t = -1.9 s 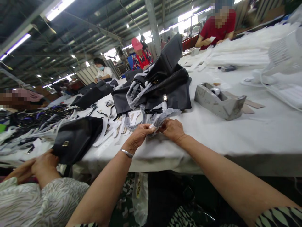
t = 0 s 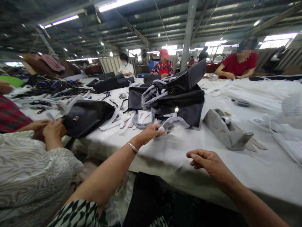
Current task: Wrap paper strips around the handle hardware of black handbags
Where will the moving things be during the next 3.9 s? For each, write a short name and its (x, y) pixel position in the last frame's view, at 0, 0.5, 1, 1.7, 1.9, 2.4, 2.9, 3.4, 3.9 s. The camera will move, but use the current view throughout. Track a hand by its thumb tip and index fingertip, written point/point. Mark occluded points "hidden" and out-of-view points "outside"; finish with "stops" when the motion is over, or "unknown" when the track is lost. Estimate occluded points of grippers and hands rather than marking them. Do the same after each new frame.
plastic-wrapped handbag handles and coiled strap: (170, 125) (169, 121) (173, 126) (174, 135) (171, 138) (174, 143) (178, 144) stops
white paper strip: (161, 130) (160, 127) (164, 132) (167, 140) (170, 143) (174, 145) hidden hidden hidden
left hand: (167, 132)/(166, 134) (162, 125)/(161, 131) (169, 135)/(165, 137) (170, 145)/(168, 143) (169, 148)/(170, 147) (172, 150)/(174, 144) (170, 150)/(176, 144) (178, 153)/(175, 132) (175, 139)/(174, 135)
right hand: (190, 155)/(187, 157) (165, 132)/(165, 133) (173, 132)/(173, 135) (171, 144)/(171, 149) (174, 146)/(174, 151) (178, 144)/(180, 150) (183, 134)/(185, 137) (181, 132)/(184, 136) (177, 129)/(180, 132)

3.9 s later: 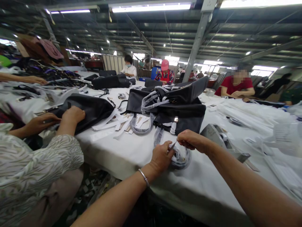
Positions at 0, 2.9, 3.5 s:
left hand: (173, 151)/(173, 147) (170, 169)/(170, 170) outside
right hand: (179, 142)/(182, 145) outside outside/(277, 223)

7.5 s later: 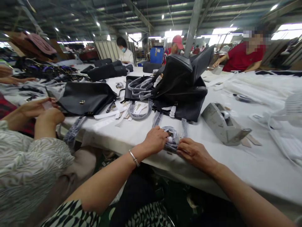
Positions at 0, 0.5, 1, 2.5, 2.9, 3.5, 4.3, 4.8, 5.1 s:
left hand: (168, 138)/(168, 139) (167, 139)/(169, 139) (165, 138)/(170, 138) (168, 144)/(170, 142) (168, 146)/(169, 139) (170, 142)/(169, 137) stops
right hand: (180, 149)/(179, 150) (179, 149)/(174, 149) (177, 150)/(172, 148) (171, 146)/(168, 146) (173, 142)/(171, 143) (172, 137)/(173, 138) (172, 132)/(169, 134) (171, 139)/(168, 138) (172, 144)/(166, 141)

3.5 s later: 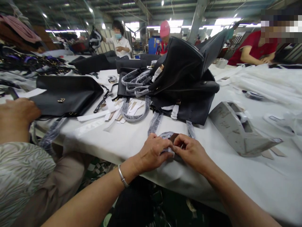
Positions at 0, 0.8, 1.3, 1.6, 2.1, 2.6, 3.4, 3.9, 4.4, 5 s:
plastic-wrapped handbag handles and coiled strap: (170, 141) (171, 144) (169, 143) (171, 145) (170, 145) (169, 144) (171, 145) (173, 145) (171, 145) (181, 140)
white paper strip: (171, 149) (170, 150) (170, 151) (171, 154) (171, 153) (171, 150) (170, 154) (171, 152) (170, 146) (170, 140)
left hand: (172, 155)/(171, 148) (173, 153)/(171, 147) (174, 154)/(170, 149) (171, 152)/(171, 142) (173, 156)/(169, 149) (172, 155)/(173, 147) (167, 147)/(173, 145) (168, 149)/(172, 147) (169, 163)/(168, 153) (170, 149)/(170, 142)
right hand: (174, 147)/(176, 148) (175, 140)/(171, 142) (174, 152)/(169, 150) (176, 160)/(167, 155) (176, 153)/(172, 153) (175, 152)/(172, 152) (173, 161)/(165, 156) (170, 169)/(165, 158) (172, 157)/(170, 159) (196, 157)/(194, 152)

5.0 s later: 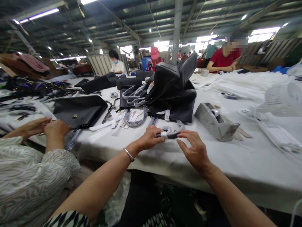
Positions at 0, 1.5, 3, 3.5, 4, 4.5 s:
plastic-wrapped handbag handles and coiled strap: (170, 131) (176, 129) (176, 128) (178, 127) (175, 124) (175, 125)
white paper strip: (164, 134) (171, 135) (171, 134) (172, 134) (170, 130) (170, 131)
left hand: (165, 140)/(165, 137) (174, 136)/(172, 131) (174, 137)/(173, 133) (175, 136)/(172, 132) (174, 133)/(173, 132) (174, 133)/(173, 132)
right hand: (180, 140)/(178, 137) (186, 132)/(188, 134) unknown

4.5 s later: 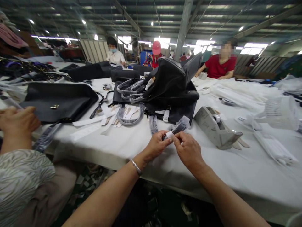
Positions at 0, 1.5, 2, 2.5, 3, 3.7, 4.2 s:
plastic-wrapped handbag handles and coiled strap: (176, 129) (178, 131) (180, 134) (179, 133) (179, 133) (180, 143) (182, 143)
white paper strip: (170, 135) (173, 137) (174, 140) (172, 139) (172, 138) (177, 149) (178, 151)
left hand: (175, 138)/(172, 136) (173, 139)/(175, 138) (175, 142)/(176, 139) (174, 138)/(174, 138) (174, 137)/(175, 135) (178, 151)/(179, 149) (178, 156)/(180, 145)
right hand: (175, 137)/(175, 140) (176, 148)/(177, 148) (181, 152)/(181, 156) (174, 144)/(174, 141) (173, 139)/(175, 142) (199, 157)/(201, 158) (191, 127)/(196, 121)

